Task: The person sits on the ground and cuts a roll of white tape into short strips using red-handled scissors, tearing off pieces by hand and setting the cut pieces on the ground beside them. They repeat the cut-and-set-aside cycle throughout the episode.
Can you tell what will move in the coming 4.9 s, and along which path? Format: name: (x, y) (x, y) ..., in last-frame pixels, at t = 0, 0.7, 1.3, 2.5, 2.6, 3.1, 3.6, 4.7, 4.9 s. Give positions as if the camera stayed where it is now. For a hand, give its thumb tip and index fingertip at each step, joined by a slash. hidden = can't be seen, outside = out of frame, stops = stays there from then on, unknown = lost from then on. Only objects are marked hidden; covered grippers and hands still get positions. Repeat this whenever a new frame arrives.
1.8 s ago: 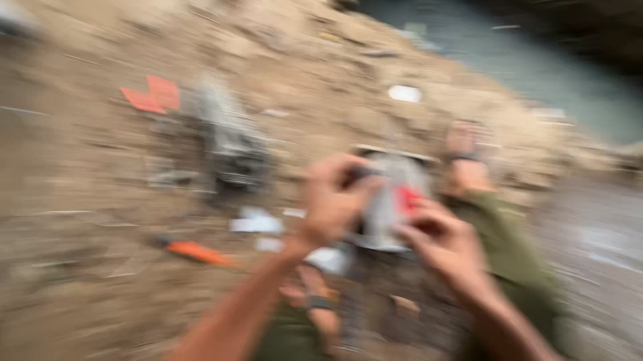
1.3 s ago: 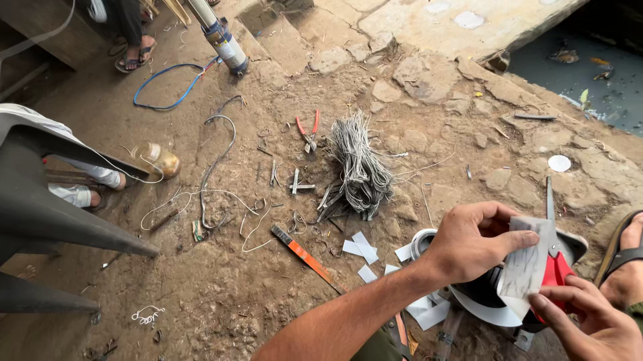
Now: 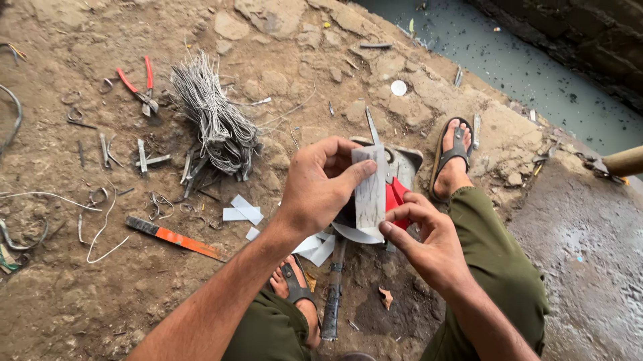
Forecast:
red-handled scissors: (389, 180) (390, 159) (397, 159) (420, 174) (412, 179) (405, 187) (401, 189) (369, 211) (366, 213)
smudged translucent strip: (370, 191) (373, 169) (376, 171) (387, 221) (385, 229) (376, 239) (375, 242) (354, 266) (351, 271)
long white tape strip: (357, 235) (351, 229) (355, 228) (404, 209) (397, 212) (389, 217) (387, 219) (404, 251) (401, 251)
left hand: (370, 165)/(367, 158) (369, 154)/(364, 145) (371, 151)/(366, 141) (369, 207)/(367, 200) (372, 220)/(370, 216) (370, 217)/(337, 234) (364, 235)/(361, 232) (369, 267)/(362, 270) (369, 266)/(362, 281)
right hand: (383, 231)/(386, 225) (380, 198)/(385, 192) (384, 194)/(388, 192) (421, 223)/(424, 215) (416, 226)/(421, 220) (414, 233)/(417, 224) (412, 235)/(414, 226) (386, 255)/(390, 248) (385, 256)/(389, 249)

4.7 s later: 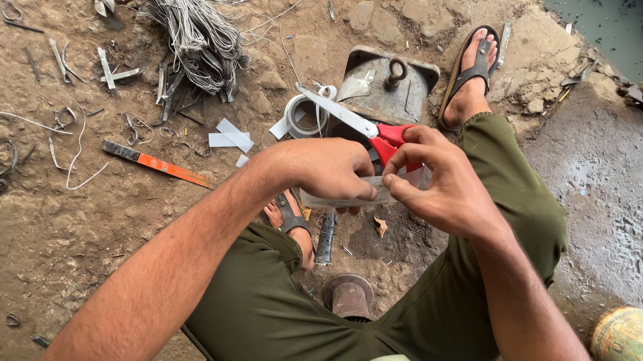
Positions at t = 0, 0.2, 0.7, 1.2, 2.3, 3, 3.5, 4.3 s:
red-handled scissors: (373, 131) (369, 133) (371, 120) (449, 165) (390, 195) (389, 195) (390, 197) (394, 198)
smudged translucent strip: (352, 195) (347, 200) (375, 174) (370, 144) (370, 150) (370, 154) (365, 160) (341, 174)
long white tape strip: (410, 178) (406, 179) (398, 172) (412, 146) (388, 138) (390, 138) (389, 139) (370, 124)
left hand: (369, 196)/(360, 198) (368, 194)/(359, 210) (367, 178)/(361, 193) (359, 149)/(353, 159) (368, 152)/(361, 165) (367, 154)/(351, 170) (370, 155)/(364, 174) (373, 161)/(371, 183)
right hand: (389, 183)/(394, 175) (388, 184)/(392, 176) (384, 173)/(391, 167) (449, 214)/(461, 153) (398, 242)/(392, 187) (396, 241)/(393, 190) (397, 243)/(394, 192) (404, 241)/(399, 196)

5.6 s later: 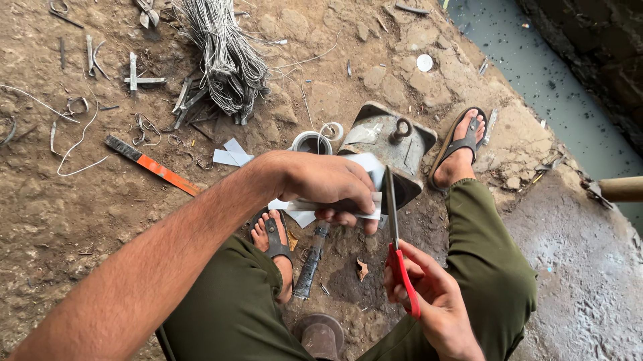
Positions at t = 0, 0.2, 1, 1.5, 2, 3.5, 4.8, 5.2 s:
red-handled scissors: (395, 246) (396, 243) (383, 239) (390, 241) (395, 242) (417, 235) (374, 238) (369, 177)
smudged translucent strip: (332, 207) (332, 204) (346, 200) (340, 214) (336, 214) (314, 183) (333, 238) (285, 192)
long white tape strip: (368, 167) (348, 264) (348, 264) (348, 264) (348, 264) (348, 264) (347, 226) (324, 186)
left hand: (372, 212)/(367, 232) (360, 208)/(358, 227) (366, 200)/(366, 219) (371, 210)/(366, 222) (372, 220)/(376, 237) (342, 173)/(342, 177) (354, 226)/(356, 232) (291, 170)/(306, 189)
right hand: (398, 288)/(396, 243) (397, 288)/(397, 245) (386, 288)/(385, 239) (390, 287)/(393, 238) (392, 286)/(396, 239) (410, 277)/(422, 233) (383, 275)/(380, 234) (338, 229)/(342, 206)

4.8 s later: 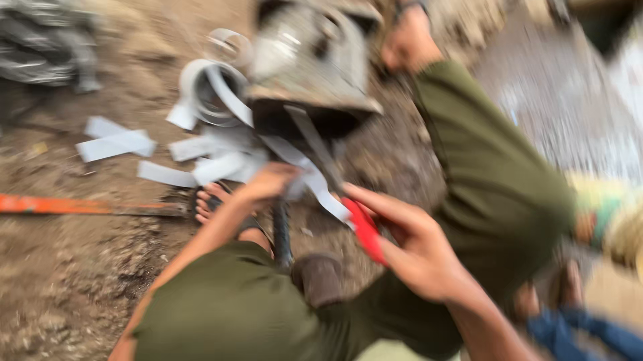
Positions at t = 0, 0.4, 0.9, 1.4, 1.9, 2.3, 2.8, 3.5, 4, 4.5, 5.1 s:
red-handled scissors: (347, 201) (313, 144) (295, 99) outside (176, 162) (205, 124) outside outside outside outside outside
smudged translucent strip: (294, 187) (202, 196) (230, 204) (243, 229) (182, 248) (204, 205) (264, 112) (272, 45) (253, 33) (253, 30) (251, 25)
long white tape strip: (306, 175) (252, 185) (286, 319) (285, 322) (137, 297) (244, 268) (389, 80) (368, 144) (331, 168) (331, 176) (349, 159)
left hand: (314, 165)/(319, 167) (191, 163)/(230, 173) (207, 152)/(255, 150) (254, 199)/(281, 195) (157, 227)/(193, 205) (154, 169)/(204, 155) (253, 51)/(263, 56) outside outside outside outside
right hand: (372, 241)/(353, 194) (298, 244)/(291, 204) (283, 173)/(277, 166) (238, 58)/(233, 50) (230, 206)/(231, 212) (255, 213)/(265, 196) (330, 43)/(305, 60) (310, 75)/(312, 66) (300, 95)/(305, 86) (299, 108)/(301, 97) (306, 97)/(316, 90)

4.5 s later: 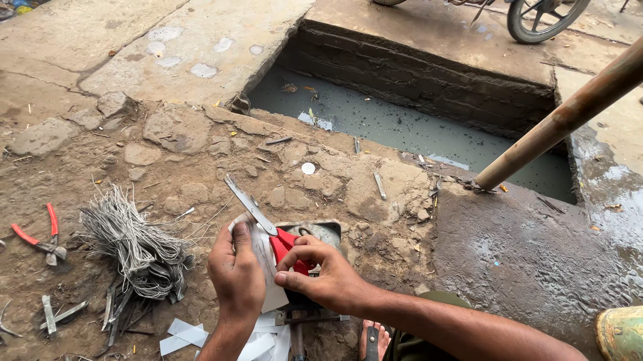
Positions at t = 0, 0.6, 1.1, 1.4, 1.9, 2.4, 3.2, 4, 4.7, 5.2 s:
red-handled scissors: (273, 232) (277, 228) (295, 206) (289, 213) (296, 206) (299, 207) (290, 223) (286, 213) (290, 211) (288, 216)
smudged translucent strip: (258, 254) (258, 252) (260, 242) (269, 245) (269, 240) (270, 240) (287, 262) (303, 294) (303, 277) (303, 280)
long white tape strip: (273, 295) (279, 289) (293, 259) (256, 221) (250, 219) (248, 218) (269, 259) (314, 311) (295, 313) (296, 312)
left hand: (239, 223)/(255, 222) (235, 225)/(249, 220) (249, 231)/(249, 229) (255, 229)/(250, 224) (257, 231)/(249, 228) (257, 229)/(247, 226) (291, 266)/(269, 227) (316, 271)/(326, 274) (313, 277)/(323, 274) (312, 272)/(321, 281)
right hand: (279, 282)/(283, 277) (281, 276)/(290, 273) (298, 250)/(303, 251) (292, 263)/(300, 257) (301, 247)/(305, 251) (304, 251)/(310, 251) (323, 263)/(321, 255) (305, 262)/(307, 250) (303, 255)/(310, 246) (304, 256)/(310, 250)

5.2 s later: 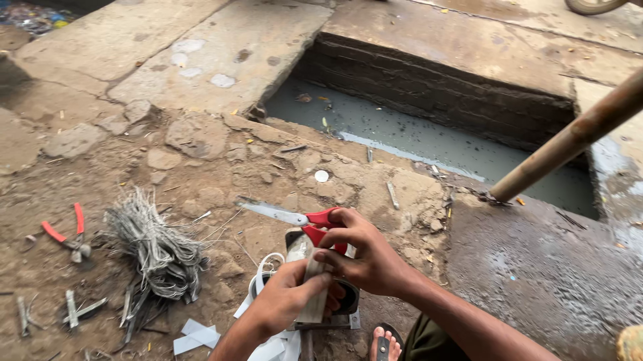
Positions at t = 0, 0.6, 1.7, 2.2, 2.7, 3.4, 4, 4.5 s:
red-handled scissors: (303, 221) (305, 216) (319, 206) (311, 218) (310, 218) (309, 223) (311, 215) (315, 205)
smudged translucent strip: (316, 284) (315, 276) (322, 272) (317, 291) (314, 290) (316, 289) (313, 290) (312, 296)
long white tape strip: (308, 315) (312, 305) (297, 327) (296, 330) (297, 327) stops
left hand: (324, 277)/(333, 286) (324, 271)/(336, 268) (326, 271)/(335, 283) stops
right hand: (317, 260)/(324, 255) (317, 256)/(322, 247) (332, 242)/(331, 246) (330, 254)/(328, 258) (327, 264)/(331, 262) (330, 261)/(326, 264) (325, 256)/(329, 258) (324, 249)/(324, 245)

